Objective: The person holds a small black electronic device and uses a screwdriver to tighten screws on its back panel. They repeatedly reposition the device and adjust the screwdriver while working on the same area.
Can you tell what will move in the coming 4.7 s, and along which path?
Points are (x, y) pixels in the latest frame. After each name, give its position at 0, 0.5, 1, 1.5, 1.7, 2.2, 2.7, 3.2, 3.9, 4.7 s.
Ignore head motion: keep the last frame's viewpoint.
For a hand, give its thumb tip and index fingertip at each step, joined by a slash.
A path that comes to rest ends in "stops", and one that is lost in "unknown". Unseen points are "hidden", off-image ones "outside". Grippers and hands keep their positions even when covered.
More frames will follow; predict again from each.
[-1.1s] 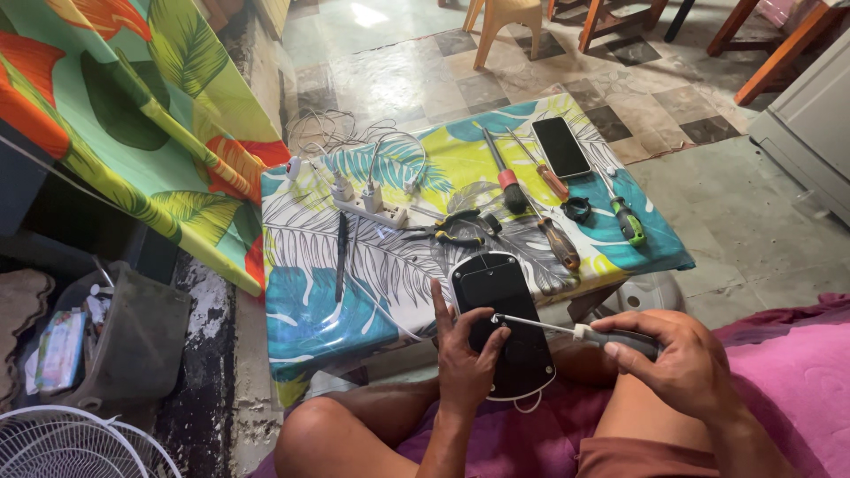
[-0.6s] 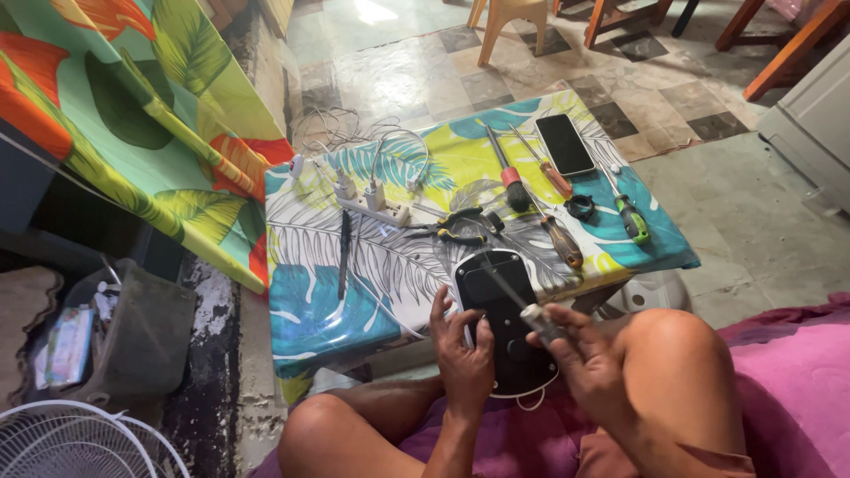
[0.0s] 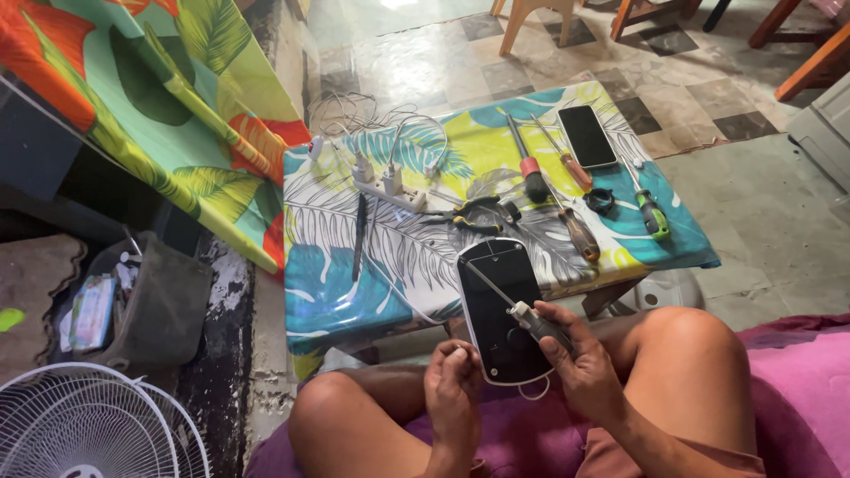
gray and white handled screwdriver: (523, 313) (529, 311) (521, 315) (516, 316) (516, 317) (516, 317) (524, 312) (525, 306) (532, 300) (609, 290)
left hand: (458, 351)/(465, 348) (470, 323)/(471, 314) (430, 275)/(437, 267) (433, 272)/(443, 264) (435, 273)/(443, 265) (437, 273)/(443, 265) (445, 275)/(453, 264) (446, 273)/(455, 261) (440, 296)/(445, 281) (529, 361)/(485, 316)
right hand: (542, 339)/(539, 307) (547, 334)/(540, 306) (543, 339)/(535, 315) (539, 341)/(531, 316) (535, 344)/(530, 315) (533, 346)/(530, 317) (557, 318)/(539, 306) (557, 316)/(545, 302) (571, 312)/(552, 299) (655, 298)/(670, 269)

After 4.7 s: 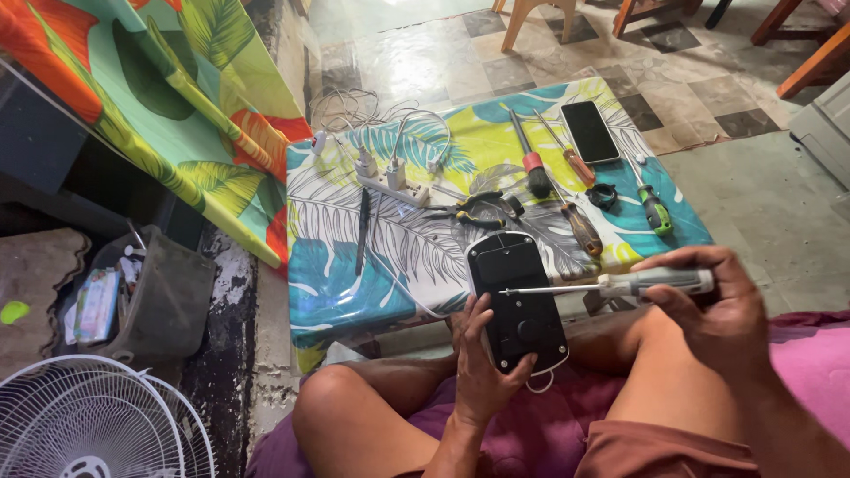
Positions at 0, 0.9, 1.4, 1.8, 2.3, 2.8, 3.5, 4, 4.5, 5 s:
gray and white handled screwdriver: (611, 284) (552, 310) (545, 312) (535, 320) (521, 325) (522, 324) (518, 327) (521, 328) (519, 333) (514, 335)
left hand: (530, 356)/(487, 310) (531, 356)/(491, 318) (532, 356)/(492, 319) (532, 355)/(497, 324) stops
right hand: (656, 292)/(671, 264) (566, 320)/(564, 284) (556, 321)/(555, 284) (538, 345)/(536, 302) (518, 350)/(495, 310) (524, 342)/(498, 281) (525, 347)/(489, 294) (514, 356)/(494, 276) (515, 361)/(486, 300) (523, 358)/(482, 304)

